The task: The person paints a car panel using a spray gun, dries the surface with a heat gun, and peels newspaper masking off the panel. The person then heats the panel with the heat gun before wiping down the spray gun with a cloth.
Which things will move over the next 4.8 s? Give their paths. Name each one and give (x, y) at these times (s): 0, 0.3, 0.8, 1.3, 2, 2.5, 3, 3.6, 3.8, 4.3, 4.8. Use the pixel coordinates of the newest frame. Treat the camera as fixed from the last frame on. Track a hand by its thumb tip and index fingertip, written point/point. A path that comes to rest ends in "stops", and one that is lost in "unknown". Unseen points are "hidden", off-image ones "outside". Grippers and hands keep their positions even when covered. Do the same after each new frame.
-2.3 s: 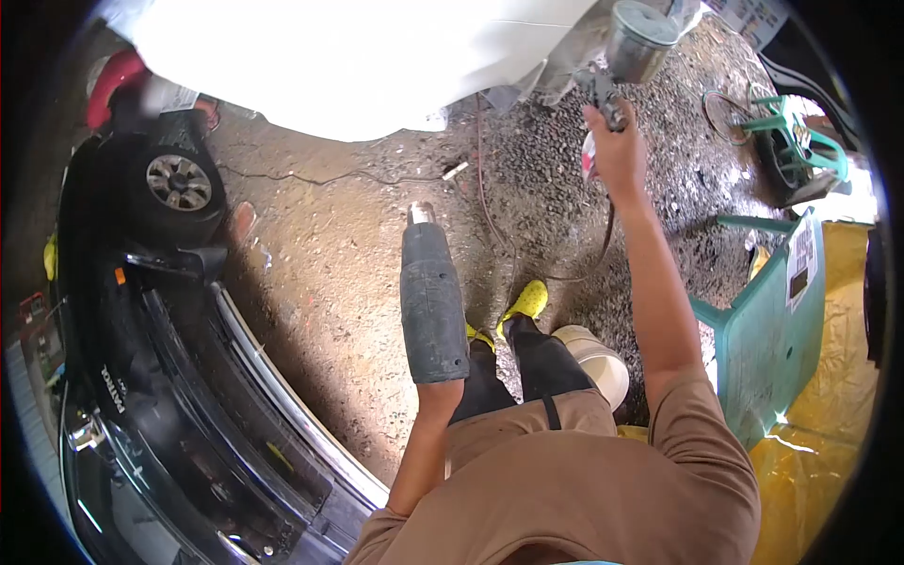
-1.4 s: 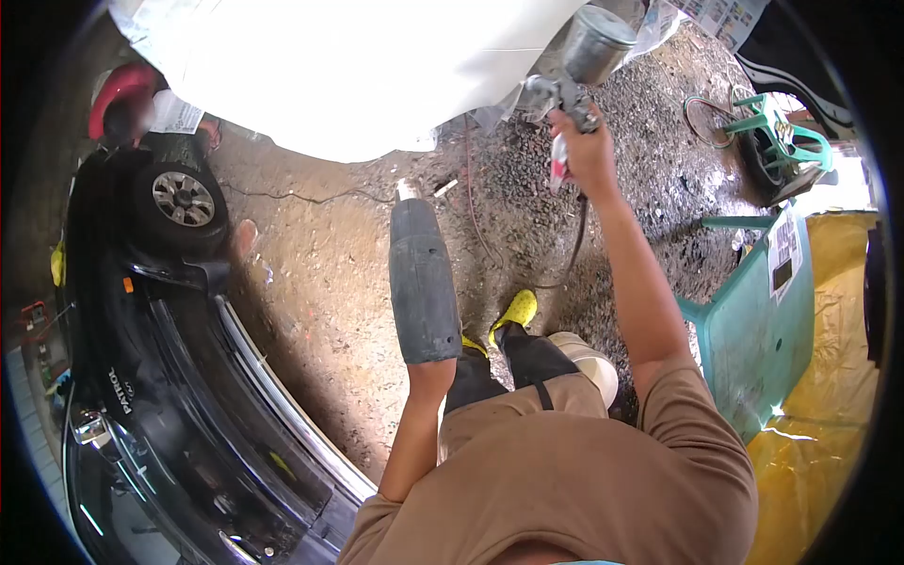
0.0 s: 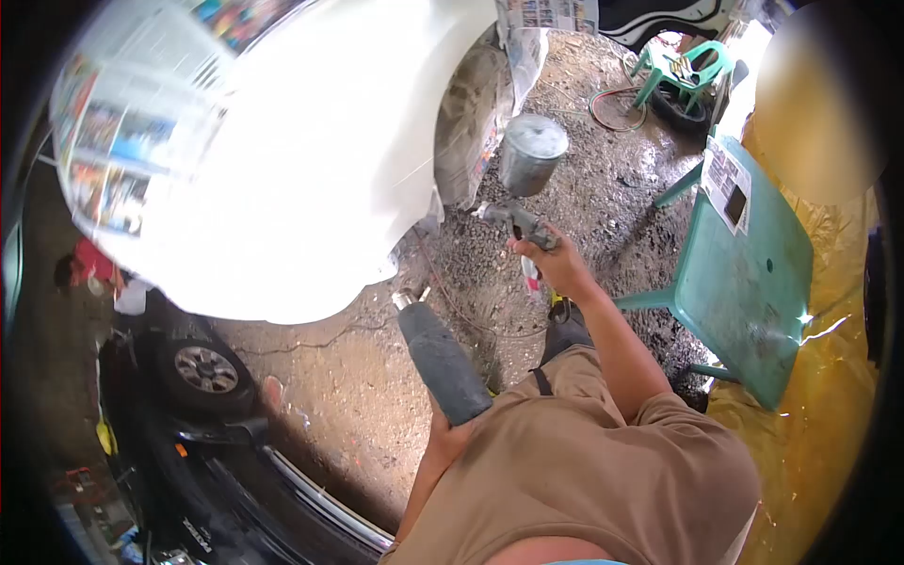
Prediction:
dark grey heat gun: (442, 360) (535, 235) (547, 185) (544, 154) (552, 158) (552, 171) (542, 192) (527, 208) (526, 209) (540, 198) (551, 99)
metal spray gun with paint cup: (523, 195) (581, 98) (541, 70) (538, 68) (554, 55) (543, 59) (507, 98) (491, 135) (494, 142) (576, 81) (682, 114)
pink and white cloth: (531, 274) (580, 143) hidden hidden (553, 79) (548, 81) (538, 115) (523, 163) (524, 171) (593, 117) (665, 153)
left hand: (487, 413)/(454, 375) (567, 271)/(544, 231) (575, 199)/(564, 185) (568, 165)/(558, 156) (577, 171)/(564, 159) (580, 176)/(563, 173) (570, 194)/(556, 193) (556, 210)/(542, 209) (557, 211)/(541, 209) (571, 215)/(539, 196) (577, 129)/(553, 103)
right hand: (516, 245)/(519, 226) (571, 124)/(571, 119) (549, 91)/(545, 78) (546, 86)/(539, 79) (551, 65)/(548, 64) (541, 69)/(539, 65) (533, 110)/(522, 111) (505, 144)/(503, 153) (506, 154)/(507, 163) (586, 95)/(577, 107) (670, 137)/(666, 130)

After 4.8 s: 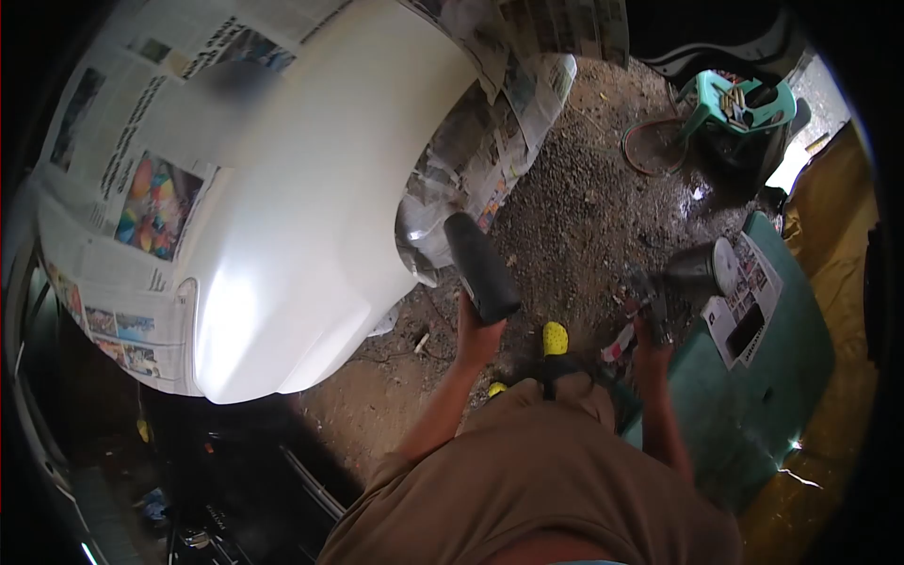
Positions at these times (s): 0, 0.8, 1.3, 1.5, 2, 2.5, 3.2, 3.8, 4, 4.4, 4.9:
dark grey heat gun: (480, 268) (294, 406) (292, 474) (314, 461) (357, 385) (348, 341) (351, 289) (474, 150) (493, 156) (504, 161) (515, 141)
metal spray gun with paint cup: (672, 282) (558, 375) (521, 388) (536, 398) (592, 436) (703, 452) (708, 436) (712, 419) (723, 423) stops
pink and white cloth: (619, 345) (474, 486) (457, 494) (461, 502) (498, 527) (614, 502) (658, 460) (686, 428) (689, 429) (689, 429) hidden
left hand: (505, 311)/(478, 279) (334, 434)/(322, 423) (314, 473)/(308, 472) (338, 463)/(333, 461) (388, 413)/(383, 405) (389, 377)/(377, 360) (393, 327)/(387, 320) (518, 195)/(507, 192) (535, 198)/(517, 193) (542, 205)/(520, 195) (546, 180)/(526, 175)
right hand: (637, 321)/(639, 305) (524, 418)/(527, 401) (499, 433)/(500, 415) (511, 441)/(514, 425) (548, 464)/(554, 449) (669, 451)/(673, 436) (689, 432)/(684, 430) (691, 422)/(692, 422) (693, 447)/(698, 459) (728, 345)/(746, 352) (743, 318)/(764, 333)

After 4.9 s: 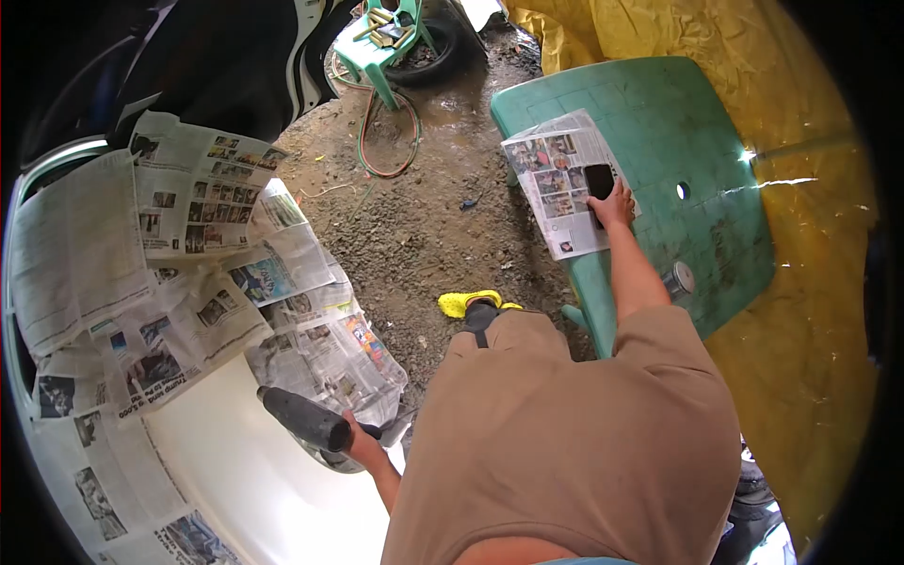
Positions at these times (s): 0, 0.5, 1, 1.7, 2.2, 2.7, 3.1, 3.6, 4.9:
dark grey heat gun: (305, 418) (303, 390) (306, 454) (323, 450) (335, 448) (301, 431) (288, 478) (349, 518) (256, 433)
left hand: (346, 412)/(337, 413) (344, 380)/(337, 383) (339, 423)/(325, 444) (359, 419)/(336, 441) (380, 417)/(354, 439) (351, 422)/(320, 433) (332, 476)/(303, 482) (393, 523)/(364, 528) unknown
right hand: (589, 198)/(621, 177) (589, 199)/(621, 178) (590, 208)/(623, 188) (592, 207)/(622, 189) (615, 186)/(605, 186) (510, 216)/(512, 203) (353, 485)/(317, 478) (383, 507)/(369, 512) (308, 447)/(297, 445)

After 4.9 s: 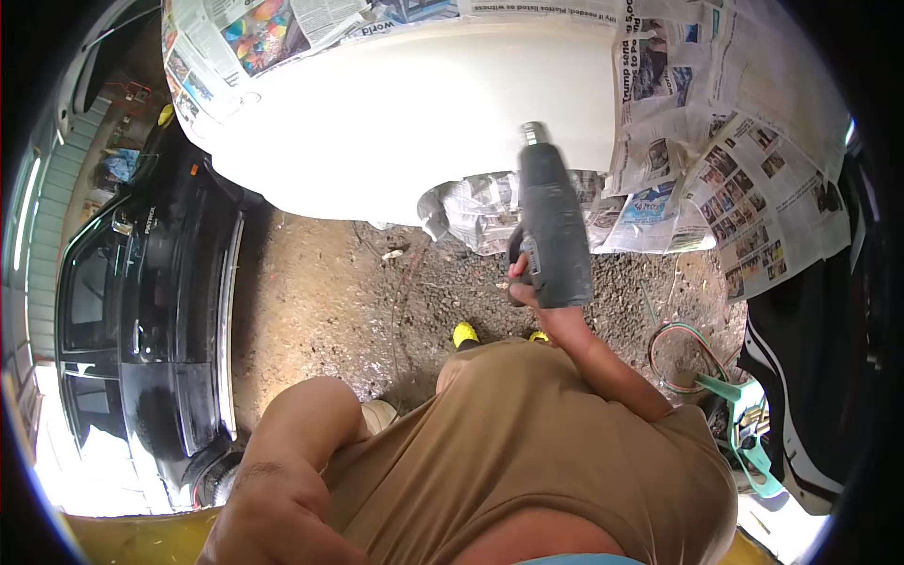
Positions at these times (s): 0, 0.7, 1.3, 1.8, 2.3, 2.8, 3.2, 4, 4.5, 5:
dark grey heat gun: (552, 222) (448, 176) (351, 216) (550, 228) (426, 259) (581, 248) (446, 273) (491, 253) (490, 252) (525, 238)
right hand: (511, 289)/(517, 271) (420, 256)/(425, 241) (356, 288)/(353, 271) (484, 269)/(505, 249) (420, 318)/(427, 302) (518, 280)/(536, 261) (448, 329)/(456, 307) (462, 308)/(475, 286) (462, 301)/(472, 283) (494, 283)/(500, 269)

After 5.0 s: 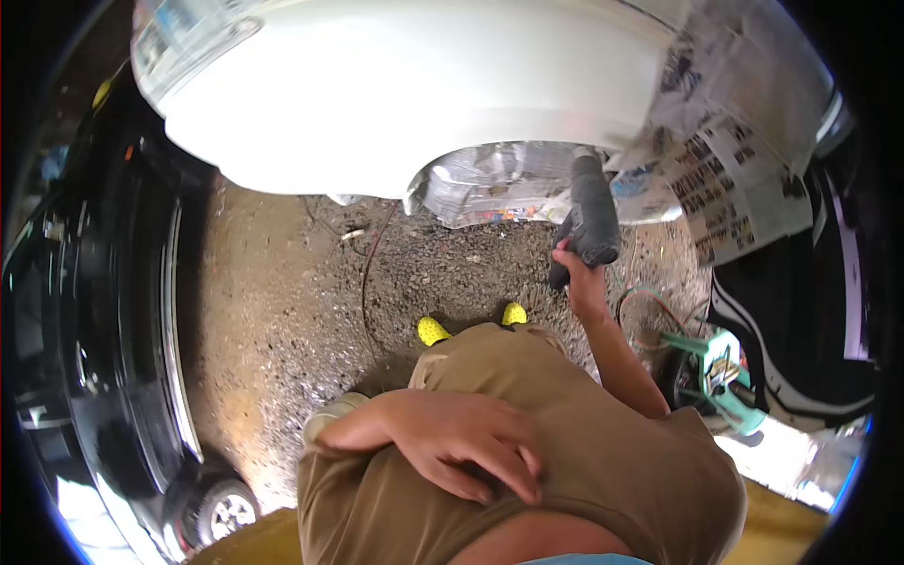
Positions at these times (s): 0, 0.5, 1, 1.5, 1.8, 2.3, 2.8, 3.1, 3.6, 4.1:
dark grey heat gun: (593, 209) (413, 238) (389, 246) (352, 269) (400, 264) (433, 296) (415, 314) (422, 312) (415, 312) (411, 310)
left hand: (494, 496)/(514, 486) outside (371, 421)/(388, 391) (428, 304)/(390, 272) (436, 296)/(428, 282) (436, 326)/(441, 308) (428, 336)/(422, 327) (433, 338)/(429, 326) (421, 341)/(423, 325) (419, 335)/(419, 321)
right hand: (561, 254)/(564, 240) (433, 271)/(429, 247) (398, 300)/(398, 265) (399, 319)/(366, 271) (411, 133)/(398, 128) (240, 10)/(242, 3) (241, 6)/outside (242, 13)/(244, 5) (243, 20)/(252, 7) (260, 4)/outside

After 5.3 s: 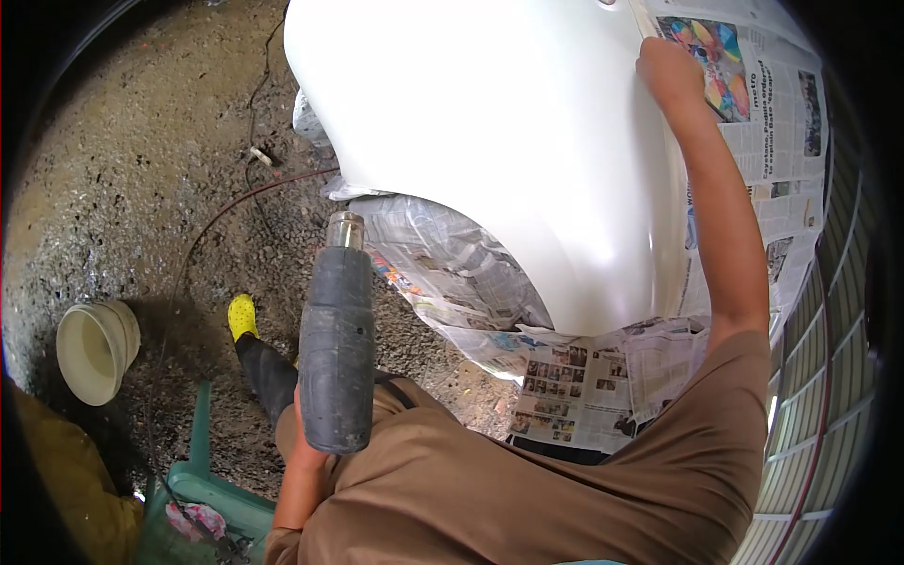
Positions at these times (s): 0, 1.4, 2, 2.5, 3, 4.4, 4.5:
dark grey heat gun: (338, 342) (386, 353) (446, 379) (467, 382) (488, 382) (525, 386) (526, 386)
left hand: (332, 382)/(334, 361) (380, 391)/(382, 362) (445, 421)/(433, 384) (455, 409)/(458, 385) (483, 415)/(477, 383) (516, 424)/(515, 388) (518, 422)/(516, 387)
right hand: (651, 58)/(654, 59) (674, 167)/(674, 173) (674, 207)/(676, 210) (673, 245)/(675, 248) (672, 275)/(675, 277) (667, 330)/(672, 331) (667, 328)/(672, 329)

